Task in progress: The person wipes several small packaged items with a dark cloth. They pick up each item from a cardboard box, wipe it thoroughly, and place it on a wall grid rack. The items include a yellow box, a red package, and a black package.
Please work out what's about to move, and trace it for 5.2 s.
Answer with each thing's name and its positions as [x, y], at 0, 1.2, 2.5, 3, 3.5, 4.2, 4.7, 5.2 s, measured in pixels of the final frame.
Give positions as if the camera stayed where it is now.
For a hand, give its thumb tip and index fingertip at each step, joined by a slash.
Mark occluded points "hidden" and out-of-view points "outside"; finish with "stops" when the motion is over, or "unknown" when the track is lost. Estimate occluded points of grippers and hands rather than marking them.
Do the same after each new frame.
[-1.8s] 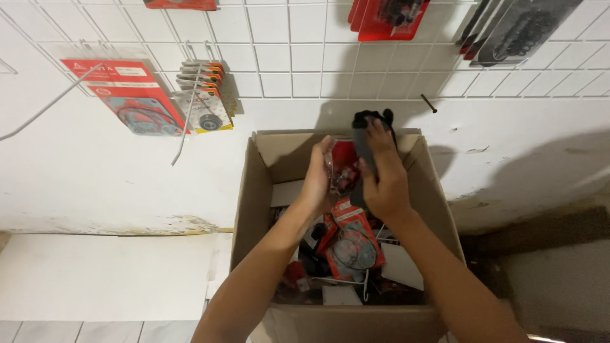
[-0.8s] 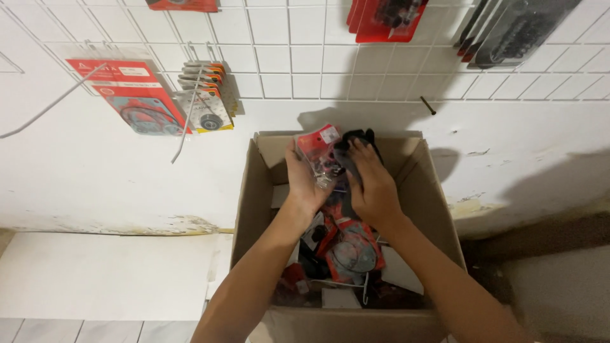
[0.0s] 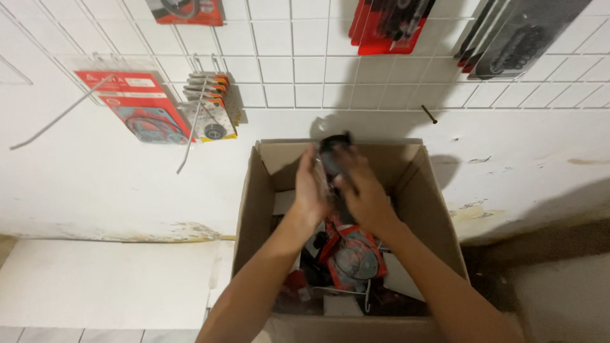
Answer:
dark grey cloth: [336, 167] [331, 167] [359, 182] [362, 181] [363, 174] [362, 162] [349, 164] [363, 180]
red blister pack of rollers: [321, 176] hidden [334, 167] [337, 173] [339, 171] [345, 168] [332, 174] [343, 169]
left hand: [307, 143]/[333, 148] [309, 142]/[331, 143] [332, 146]/[336, 153] [341, 157]/[338, 159] [349, 168]/[347, 170] [351, 169]/[354, 170] [313, 138]/[331, 142] [324, 138]/[335, 145]
right hand: [336, 180]/[330, 161] [326, 189]/[320, 164] [367, 164]/[362, 150] [365, 163]/[362, 144] [361, 164]/[357, 142] [355, 166]/[351, 140] [343, 177]/[340, 155] [365, 158]/[370, 144]

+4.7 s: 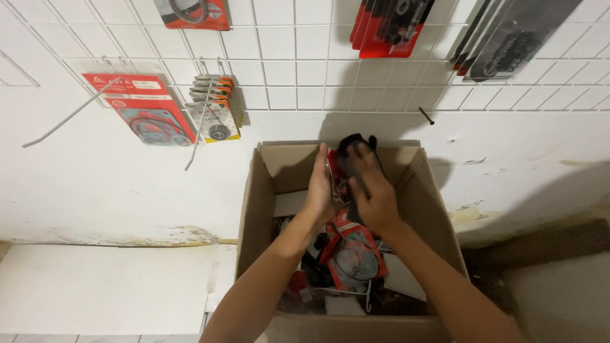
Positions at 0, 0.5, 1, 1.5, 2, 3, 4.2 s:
dark grey cloth: [354, 167] [367, 183] [352, 181] [332, 215] [339, 247] hidden hidden
red blister pack of rollers: [336, 176] [348, 171] [335, 164] [304, 168] [317, 155] [509, 9] hidden
left hand: [319, 141]/[336, 146] [330, 141]/[340, 149] [328, 147]/[323, 143] [296, 155]/[308, 150] [300, 144]/[303, 145] [417, 44]/outside unknown
right hand: [348, 178]/[345, 157] [369, 162]/[373, 148] [352, 180]/[351, 169] [327, 199]/[319, 191] [340, 209]/[348, 203] [519, 77]/[547, 30] unknown

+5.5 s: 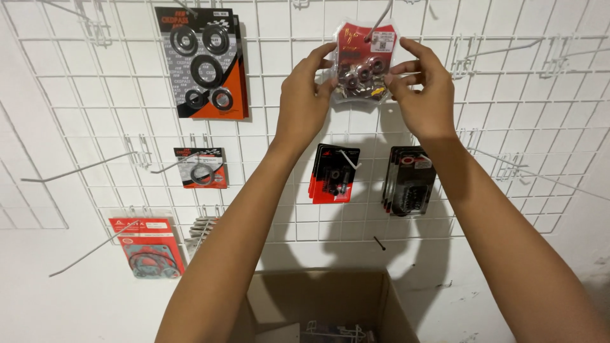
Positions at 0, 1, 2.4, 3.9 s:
dark grey cloth: hidden outside [345, 307] [331, 280]
left hand: [331, 82]/[333, 43] [328, 279]/[322, 270] [300, 296]/[304, 292] [309, 271]/[319, 285]
right hand: [392, 83]/[401, 42] [329, 331]/[331, 319] [330, 284]/[350, 265] [328, 277]/[331, 265]

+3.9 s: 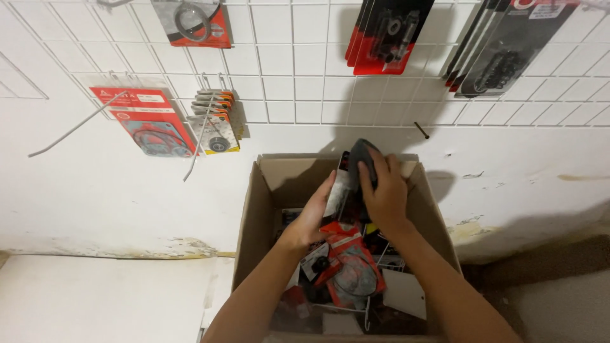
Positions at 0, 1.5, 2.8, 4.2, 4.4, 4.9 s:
dark grey cloth: [360, 171] [363, 171] [341, 184] [333, 190] [319, 207] [313, 215]
black, white and orange spring package: [338, 193] [331, 190] [329, 190] [327, 184] [318, 180] [311, 180]
left hand: [336, 162]/[342, 173] [322, 166]/[346, 178] [319, 171]/[338, 179] [313, 164]/[327, 176] [300, 154]/[325, 166] [287, 159]/[323, 164]
right hand: [357, 168]/[361, 154] [352, 187]/[352, 184] [345, 185]/[357, 166] [333, 202]/[328, 181] [315, 215]/[316, 204] [310, 224]/[308, 212]

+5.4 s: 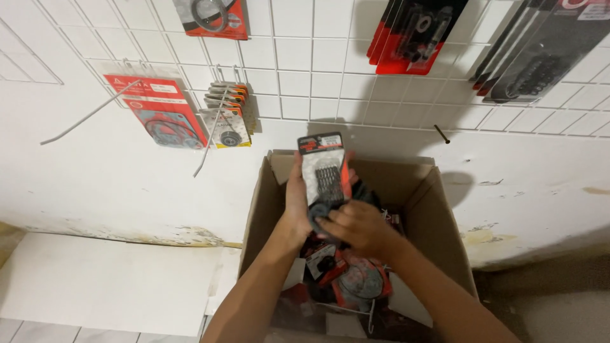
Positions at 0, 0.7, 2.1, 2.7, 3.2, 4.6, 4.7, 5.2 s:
dark grey cloth: [330, 216] [370, 180] [349, 177] [363, 170] [383, 158] [373, 163] [372, 164] [357, 173]
black, white and orange spring package: [325, 176] [342, 182] [345, 201] [352, 202] [352, 199] [346, 196] [344, 196] [337, 192]
left hand: [296, 147]/[339, 154] [313, 158]/[344, 162] [338, 170]/[341, 176] [349, 163]/[343, 167] [346, 172]/[342, 168] [345, 148]/[335, 160] [339, 157]/[340, 166] [323, 155]/[346, 170]
right hand: [337, 248]/[320, 221] [361, 174]/[368, 175] [357, 190]/[352, 179] [368, 186]/[358, 177] [381, 172]/[374, 163] [372, 176]/[365, 170] [368, 176]/[365, 170] [359, 185]/[354, 179]

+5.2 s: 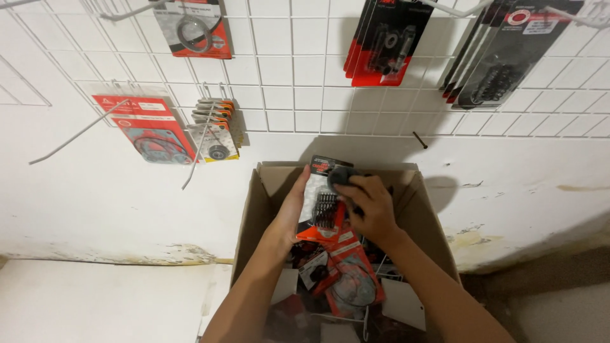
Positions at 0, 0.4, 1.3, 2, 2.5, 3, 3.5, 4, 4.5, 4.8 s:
dark grey cloth: [341, 181] [348, 174] [335, 192] [349, 183] [335, 196] [352, 184] [351, 181] [340, 189] [317, 220] [357, 185]
black, white and orange spring package: [323, 200] [327, 201] [327, 189] [341, 204] [297, 185] [342, 211] [341, 210] [330, 199] [311, 185] [341, 213]
left hand: [308, 165]/[331, 179] [305, 173]/[321, 185] [314, 173]/[335, 182] [330, 172]/[345, 179] [264, 165]/[303, 157] [325, 180]/[337, 188] [327, 175]/[332, 184] [321, 170]/[329, 178] [296, 162]/[326, 165] [334, 175]/[337, 185]
right hand: [343, 193]/[338, 187] [349, 186]/[344, 178] [332, 196]/[336, 184] [340, 191]/[344, 178] [328, 212]/[334, 204] [343, 191]/[349, 185] [344, 186]/[350, 179] [331, 197]/[339, 187] [311, 234]/[311, 223] [351, 187]/[357, 172]

